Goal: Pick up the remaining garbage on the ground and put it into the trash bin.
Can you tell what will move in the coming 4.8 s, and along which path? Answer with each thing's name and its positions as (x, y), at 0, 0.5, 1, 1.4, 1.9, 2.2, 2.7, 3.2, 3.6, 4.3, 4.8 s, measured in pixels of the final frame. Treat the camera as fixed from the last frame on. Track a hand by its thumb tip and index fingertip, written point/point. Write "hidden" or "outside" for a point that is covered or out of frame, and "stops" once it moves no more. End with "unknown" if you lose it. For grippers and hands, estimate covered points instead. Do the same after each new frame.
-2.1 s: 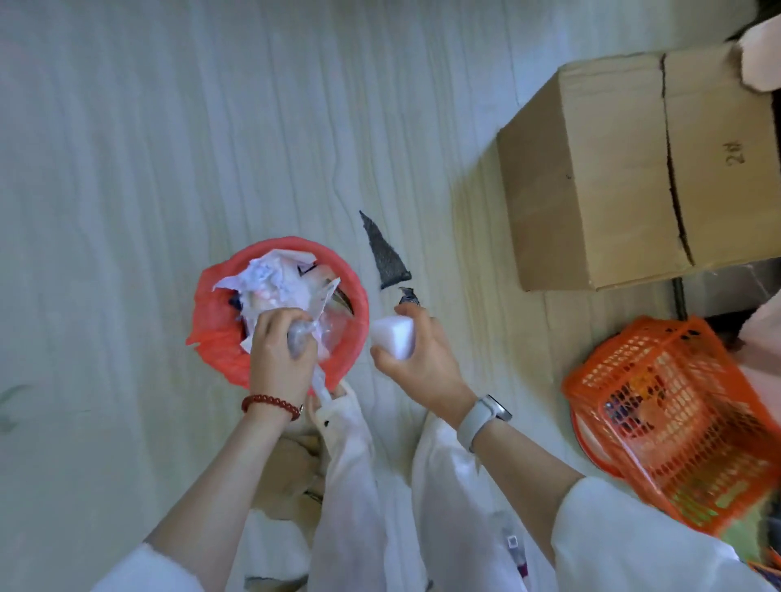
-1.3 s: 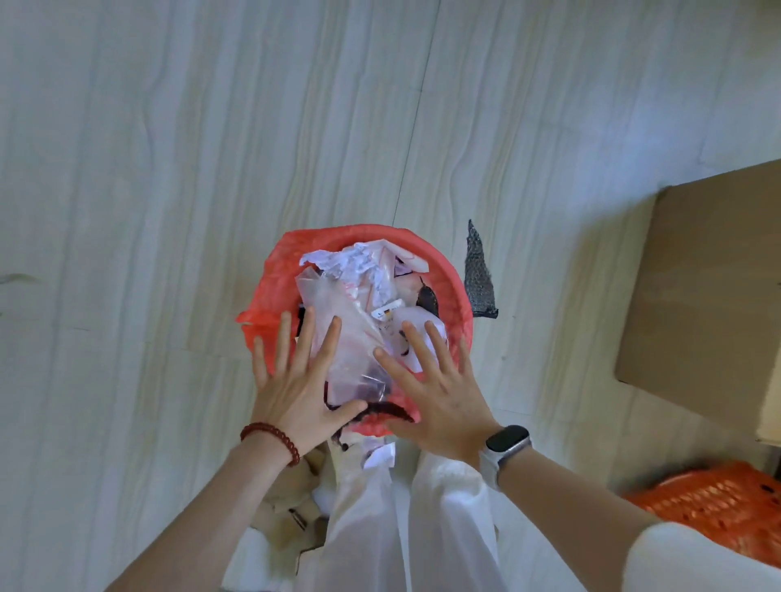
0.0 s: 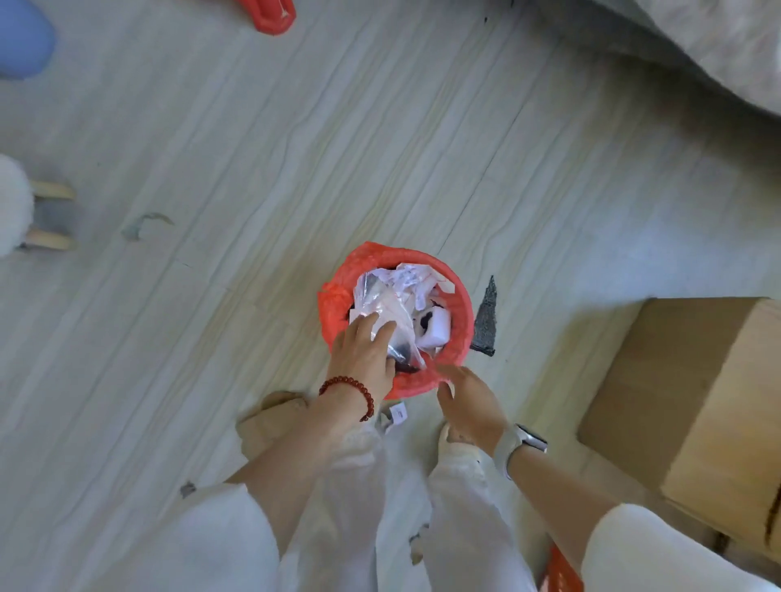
triangular black bubble wrap scrap: (486, 321) (486, 321) (486, 321) (499, 371) (451, 374) (416, 314) (418, 326) stops
small white paper label: (395, 414) (395, 414) (395, 414) (416, 427) (408, 422) (393, 368) hidden hidden hidden hidden hidden
left hand: (387, 350)/(391, 314) (429, 473)/(418, 450) (408, 430)/(395, 400) (411, 423)/(406, 418) (407, 399)/(395, 388) (402, 368)/(375, 342) (386, 412)/(353, 381) (28, 353)/outside outside outside (30, 225)/(21, 258)
right hand: (444, 380)/(431, 365) (541, 432)/(526, 415) (491, 359)/(484, 335) (488, 382)/(486, 373) (466, 368)/(458, 358) (439, 338)/(419, 310) (464, 392)/(445, 380) (325, 200)/(283, 216) outside outside (24, 120)/(24, 148)

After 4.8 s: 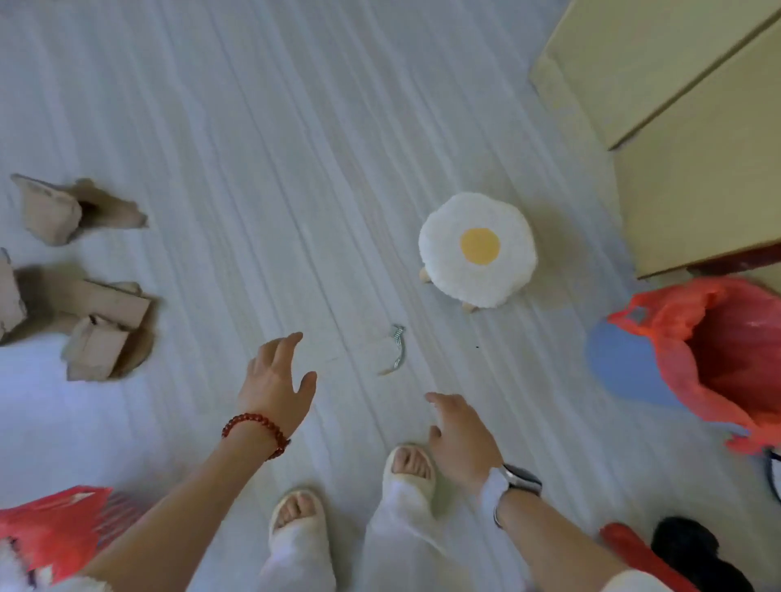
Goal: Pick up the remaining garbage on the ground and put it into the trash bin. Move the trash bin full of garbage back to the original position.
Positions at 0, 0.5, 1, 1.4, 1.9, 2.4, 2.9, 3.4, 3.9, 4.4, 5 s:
purple mesh trash bin with red liner: (61, 535) (61, 535) (61, 535) (61, 535) (61, 535) (74, 577) (64, 583) outside outside outside outside
green striped wrapper strip: (398, 348) (399, 345) (332, 417) (50, 558) outside (240, 33) stops
left hand: (312, 371)/(298, 331) (340, 392)/(310, 362) (268, 431)/(248, 403) outside outside outside outside outside unknown
right hand: (435, 423)/(427, 388) (394, 372)/(381, 335) (333, 410)/(326, 409) (47, 538)/(29, 523) outside outside/(27, 515) (12, 545)/(28, 510) outside unknown

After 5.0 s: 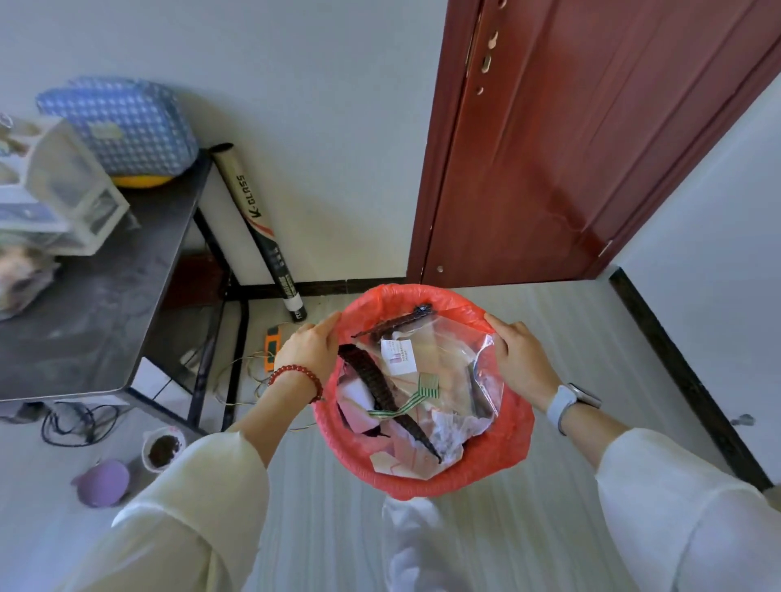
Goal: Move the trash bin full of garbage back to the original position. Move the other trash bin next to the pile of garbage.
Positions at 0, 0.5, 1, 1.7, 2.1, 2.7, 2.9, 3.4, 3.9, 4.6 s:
purple mesh trash bin with red liner: (422, 391) (394, 277) (371, 284) (365, 283) (378, 275) (378, 275) hidden hidden hidden hidden
left hand: (334, 326)/(342, 309) (329, 241)/(333, 230) (330, 268)/(330, 256) (344, 274)/(341, 265) (388, 195)/(388, 191) (642, 272)/(644, 274) outside outside unknown
right hand: (496, 335)/(486, 311) (437, 234)/(429, 221) (400, 259)/(396, 246) (387, 269)/(386, 261) (422, 206)/(418, 207) (700, 340)/(686, 337) outside outside unknown

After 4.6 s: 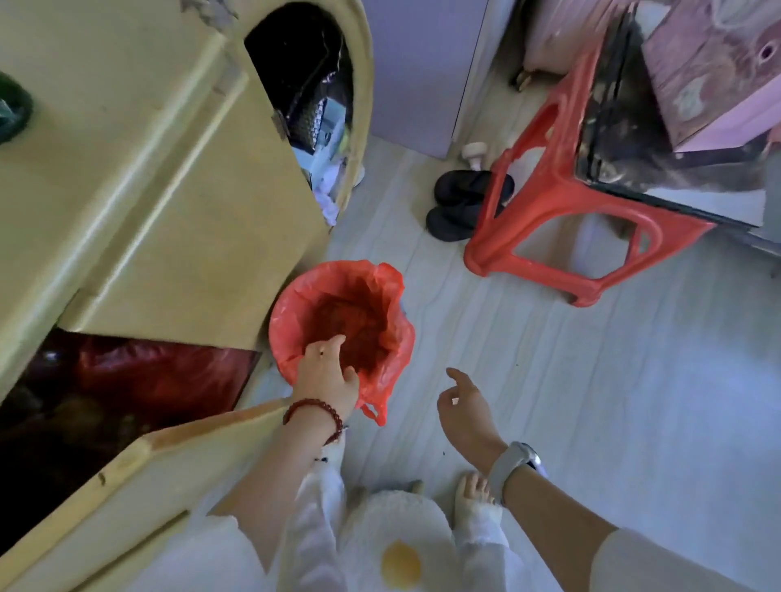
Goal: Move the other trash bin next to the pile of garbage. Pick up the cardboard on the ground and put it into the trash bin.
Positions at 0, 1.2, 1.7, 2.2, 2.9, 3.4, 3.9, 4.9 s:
blue trash bin with red liner: (342, 336) (581, 475) outside outside outside outside outside outside
left hand: (346, 361)/(340, 329) (599, 385)/(605, 362) outside outside outside outside outside outside
right hand: (445, 388)/(443, 362) (733, 565)/(742, 524) outside outside outside outside outside outside

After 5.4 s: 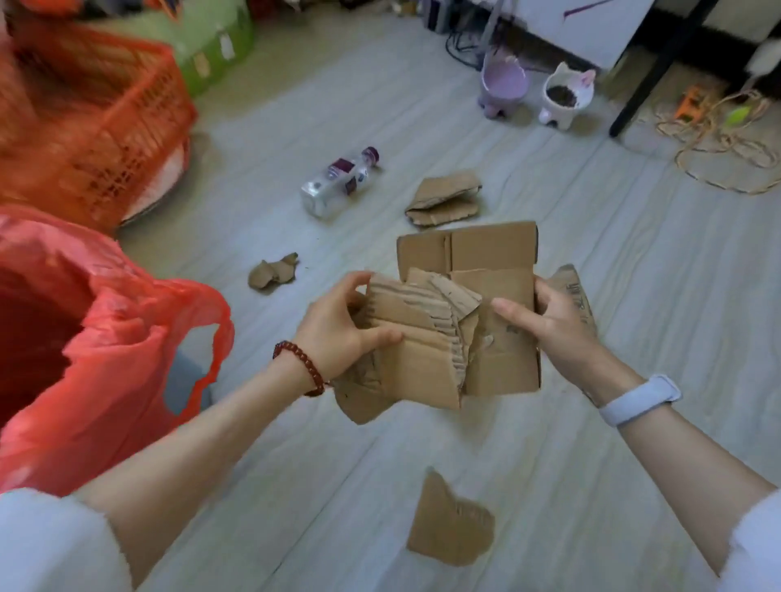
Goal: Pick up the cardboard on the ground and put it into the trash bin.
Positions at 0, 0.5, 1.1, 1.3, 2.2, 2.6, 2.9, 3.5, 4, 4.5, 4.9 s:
stack of torn cardboard: (445, 320) (18, 252) (67, 384) (67, 384) (67, 384) (67, 384) (67, 384) (67, 384) hidden hidden hidden
small flat cardboard scrap: (448, 522) (448, 522) (448, 522) (434, 530) (515, 373) (516, 217) (259, 131) outside (15, 360) hidden hidden
folded cardboard with slots and shipping label: (441, 333) (441, 333) (441, 333) (441, 333) (453, 312) (377, 173) outside (27, 437) stops
cardboard piece with printed logo: (571, 293) (571, 293) (571, 293) (571, 293) (571, 293) (571, 293) (571, 293) (571, 293) (571, 293) (540, 311) (527, 296)
left hand: (405, 331)/(382, 271) outside (347, 408)/(360, 381) (357, 495)/(366, 443) (443, 350)/(454, 322) (320, 160)/(314, 154) outside outside (257, 253)/(273, 232) (480, 323)/(472, 300) (538, 295)/(522, 283)
right hand: (491, 300)/(492, 279) outside (417, 396)/(402, 390) (448, 536)/(408, 477) (540, 369)/(535, 377) (546, 215)/(541, 217) (327, 120)/(311, 122) outside (336, 233)/(325, 231) (556, 312)/(571, 311) (545, 297)/(547, 286)

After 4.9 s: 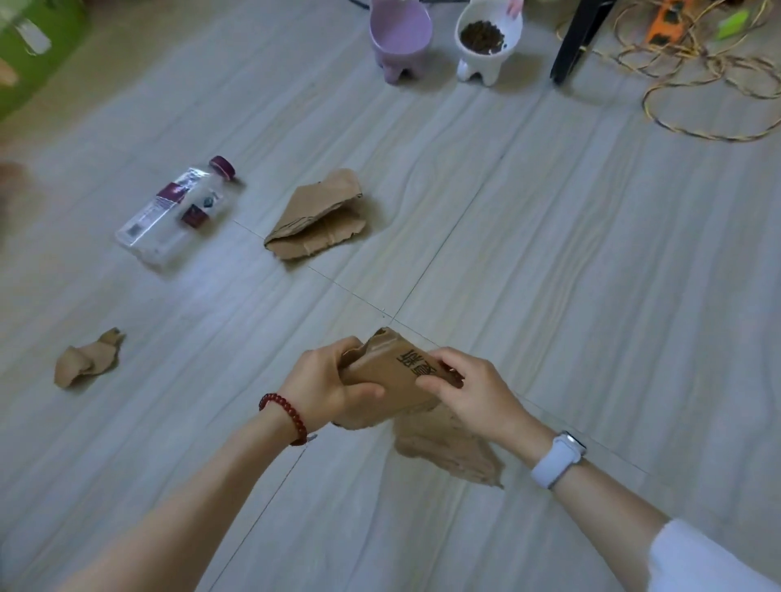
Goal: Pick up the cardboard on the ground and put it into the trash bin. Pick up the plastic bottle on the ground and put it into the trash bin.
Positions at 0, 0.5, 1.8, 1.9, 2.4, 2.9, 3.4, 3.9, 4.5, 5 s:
cardboard piece with printed logo: (388, 378) (212, 396) (189, 386) (189, 387) (203, 386) (35, 345) hidden outside outside hidden
long torn cardboard scrap: (448, 446) (407, 415) (269, 265) (268, 275) (295, 356) (223, 336) hidden outside outside hidden
folded torn brown cardboard: (316, 216) (316, 216) (317, 212) (324, 249) (273, 343) (194, 308) hidden outside outside hidden
left hand: (387, 390)/(373, 365) (227, 380)/(228, 357) (187, 367)/(186, 339) (186, 367)/(192, 324) (198, 373)/(183, 337) (52, 320)/(28, 299) unknown
right hand: (413, 377)/(412, 364) (393, 424)/(417, 379) (270, 236)/(292, 216) (268, 259)/(291, 249) (281, 340)/(294, 312) (211, 296)/(233, 285) unknown

